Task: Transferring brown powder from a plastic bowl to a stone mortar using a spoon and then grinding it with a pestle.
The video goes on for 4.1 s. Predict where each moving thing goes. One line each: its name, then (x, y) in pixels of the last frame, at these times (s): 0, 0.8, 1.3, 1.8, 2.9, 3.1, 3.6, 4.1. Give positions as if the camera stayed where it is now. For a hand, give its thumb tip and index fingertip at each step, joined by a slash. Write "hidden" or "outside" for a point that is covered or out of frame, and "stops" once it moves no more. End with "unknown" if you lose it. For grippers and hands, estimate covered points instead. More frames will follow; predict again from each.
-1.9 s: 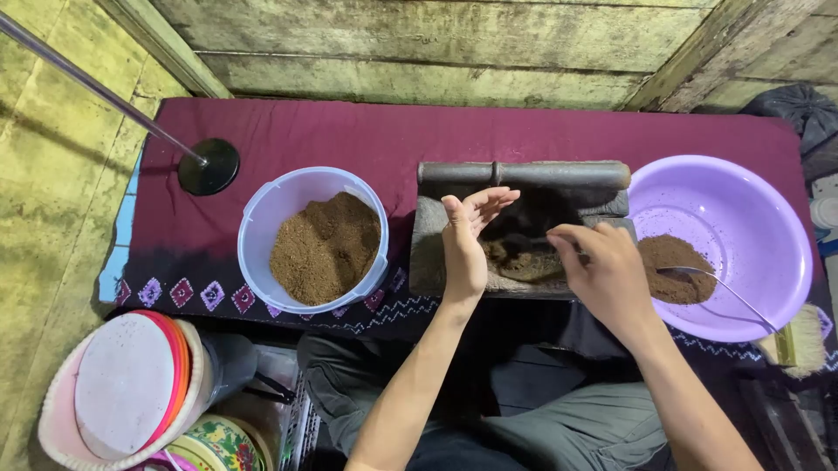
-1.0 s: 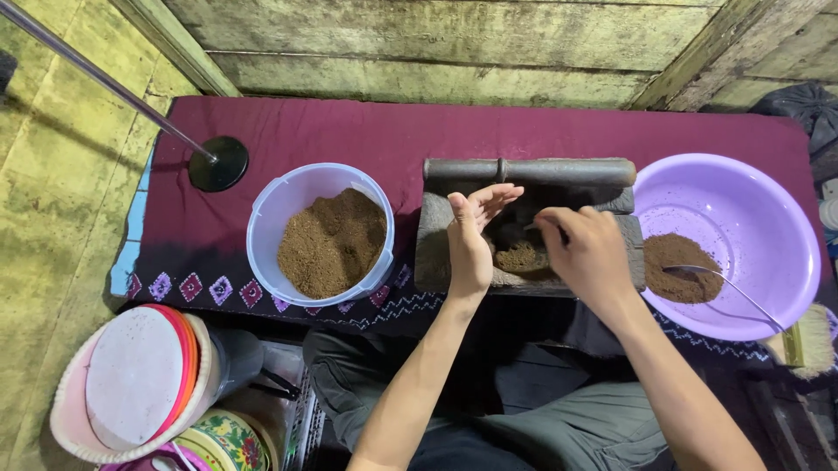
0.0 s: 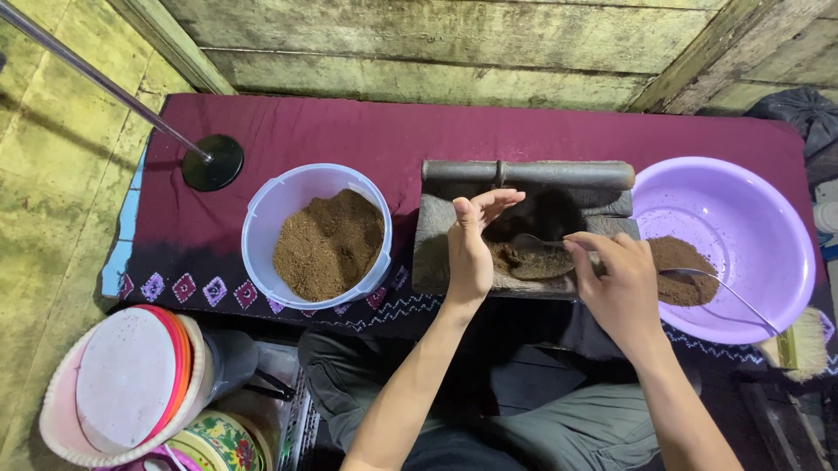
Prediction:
metal spoon: (555, 245) (564, 237) (353, 243) (334, 256) (352, 233) (353, 232) (347, 218) (347, 225)
left hand: (453, 197)/(516, 193) (385, 217)/(447, 184) (192, 279)/(261, 222) (180, 261)/(247, 214) (188, 265)/(252, 213) (189, 259)/(254, 212) (184, 266)/(235, 207) (222, 264)/(281, 204)
right hand: (573, 245)/(568, 242) (611, 250)/(623, 243) (376, 237)/(368, 234) (347, 251)/(346, 247) (369, 215)/(371, 212) (370, 211)/(372, 207) (372, 192)/(376, 194) (375, 197)/(377, 199)

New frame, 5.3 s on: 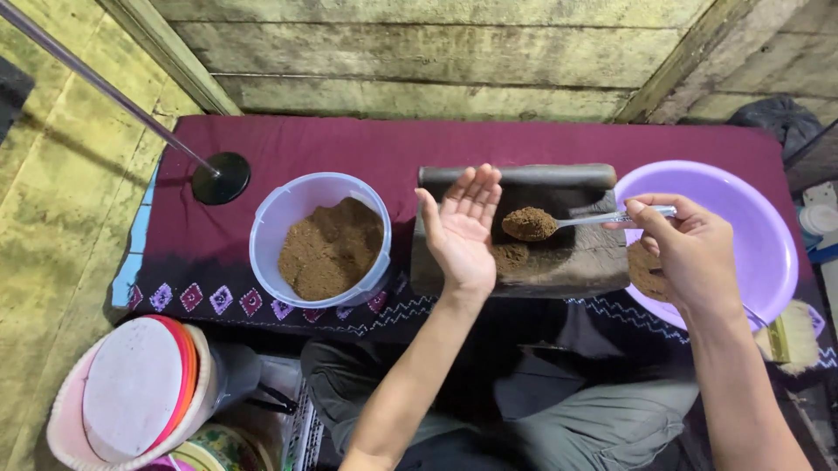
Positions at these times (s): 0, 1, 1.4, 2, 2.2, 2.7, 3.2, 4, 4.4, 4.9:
metal spoon: (583, 220) (542, 214) (547, 219) (541, 231) (544, 226) (541, 231) (540, 236) (531, 230) (547, 237) (511, 207)
left hand: (414, 197)/(474, 171) (451, 194)/(509, 190) (453, 194)/(509, 192) (457, 191)/(509, 191) (461, 192)/(510, 193) (461, 193)/(513, 193) (459, 193)/(511, 193) (460, 192)/(510, 193) (466, 196)/(512, 199) (357, 218)/(400, 190)
right hand: (640, 206)/(636, 203) (561, 219)/(555, 215) (574, 231)/(554, 226) (561, 231)/(558, 229) (554, 225)/(553, 223) (561, 232)/(554, 233) (561, 237)/(558, 235) (549, 226)/(549, 227) (568, 230)/(568, 227) (547, 203)/(555, 197)

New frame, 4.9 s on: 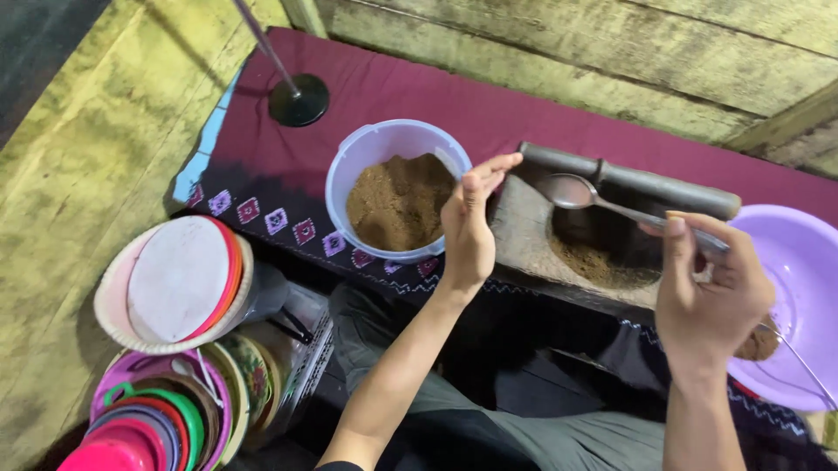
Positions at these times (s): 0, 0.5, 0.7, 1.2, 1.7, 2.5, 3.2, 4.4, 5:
metal spoon: (626, 212) (416, 193) (415, 196) (414, 202) (432, 204) (435, 191) (441, 182) (648, 224) (621, 240)
left hand: (471, 179)/(515, 162) (309, 172)/(365, 152) (304, 170)/(358, 151) (311, 173)/(370, 149) (321, 180)/(373, 155) (303, 178)/(356, 141) (310, 209)/(360, 157) (554, 183)/(604, 169) (529, 179)/(598, 173)
right hand: (671, 218)/(683, 214) (441, 201)/(433, 195) (393, 222)/(379, 226) (437, 203)/(431, 200) (451, 193)/(444, 190) (461, 172)/(462, 173) (478, 162)/(477, 159) (671, 247)/(671, 230) (656, 255)/(638, 245)

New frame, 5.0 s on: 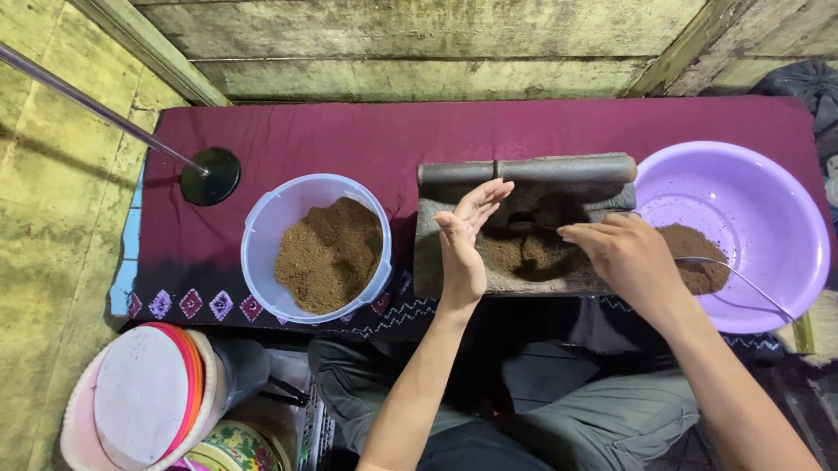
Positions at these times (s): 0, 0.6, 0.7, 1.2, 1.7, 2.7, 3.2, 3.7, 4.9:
metal spoon: (551, 230) (561, 219) (557, 223) (519, 245) (525, 251) (334, 248) (352, 243) (360, 245) (364, 228)
left hand: (428, 215)/(502, 180) (439, 224)/(505, 189) (439, 224)/(505, 189) (422, 240)/(480, 199) (416, 242)/(470, 205) (216, 288)/(277, 213) (209, 291)/(269, 219) stops
right hand: (587, 237)/(568, 231) (592, 231)/(571, 217) (590, 226)/(573, 216) (552, 254)/(529, 234) (550, 243)/(544, 223) (359, 241)/(352, 240) (367, 236)/(364, 233) (367, 231)/(362, 226) (377, 196)/(381, 175)

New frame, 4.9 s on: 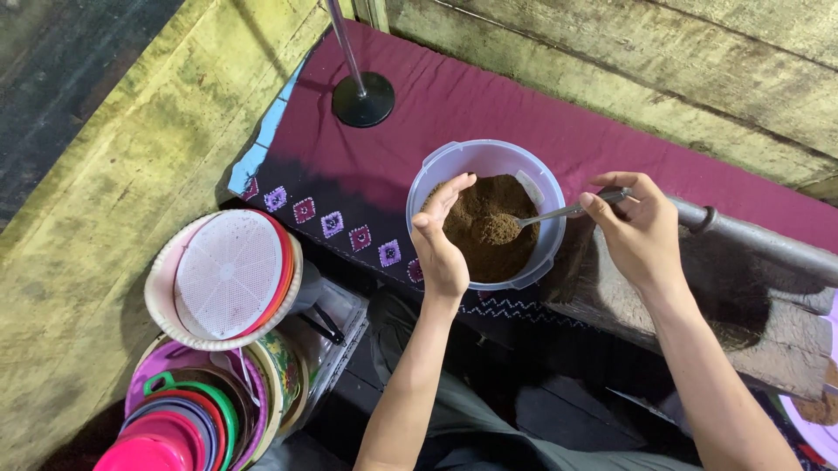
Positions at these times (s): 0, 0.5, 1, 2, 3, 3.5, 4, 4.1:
metal spoon: (547, 216) (545, 211) (678, 241) (743, 290) (720, 312) (710, 321) (743, 286) (735, 289)
left hand: (409, 218)/(469, 171) (394, 210)/(452, 172) (493, 218)/(580, 182) (678, 228)/(713, 243) (676, 228)/(716, 248) stops
right hand: (583, 192)/(594, 173) (588, 184)/(599, 163) (750, 227)/(771, 204) (768, 298)/(769, 295) (749, 328)/(739, 327) (736, 332)/(740, 329) (768, 302)/(769, 299) (757, 304)/(750, 300)

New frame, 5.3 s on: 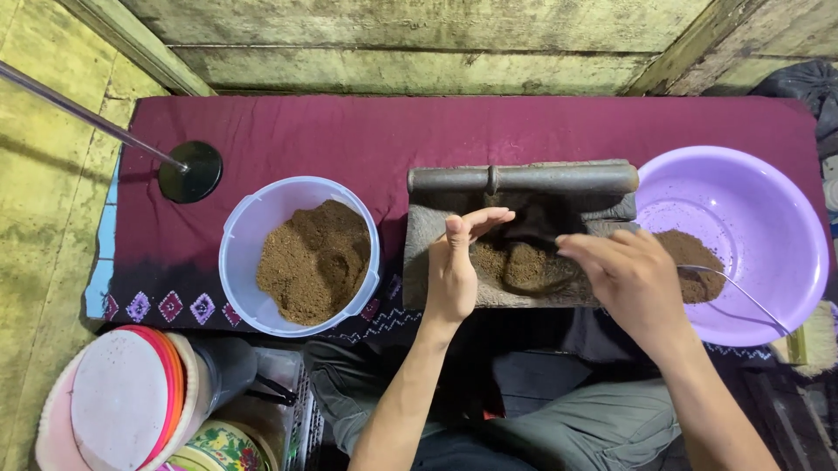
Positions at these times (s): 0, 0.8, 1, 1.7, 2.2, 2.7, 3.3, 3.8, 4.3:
metal spoon: (547, 241) (554, 257) (528, 259) (551, 260) (562, 249) (562, 252) (530, 261) (563, 234) (539, 253)
right hand: (579, 249)/(562, 249) (578, 251)/(581, 248) (551, 259)/(553, 255) (568, 258)/(569, 257) (595, 253)/(586, 238) (591, 254)/(582, 241) (555, 264)/(551, 260) (581, 236)/(584, 234) (568, 248)/(568, 248)

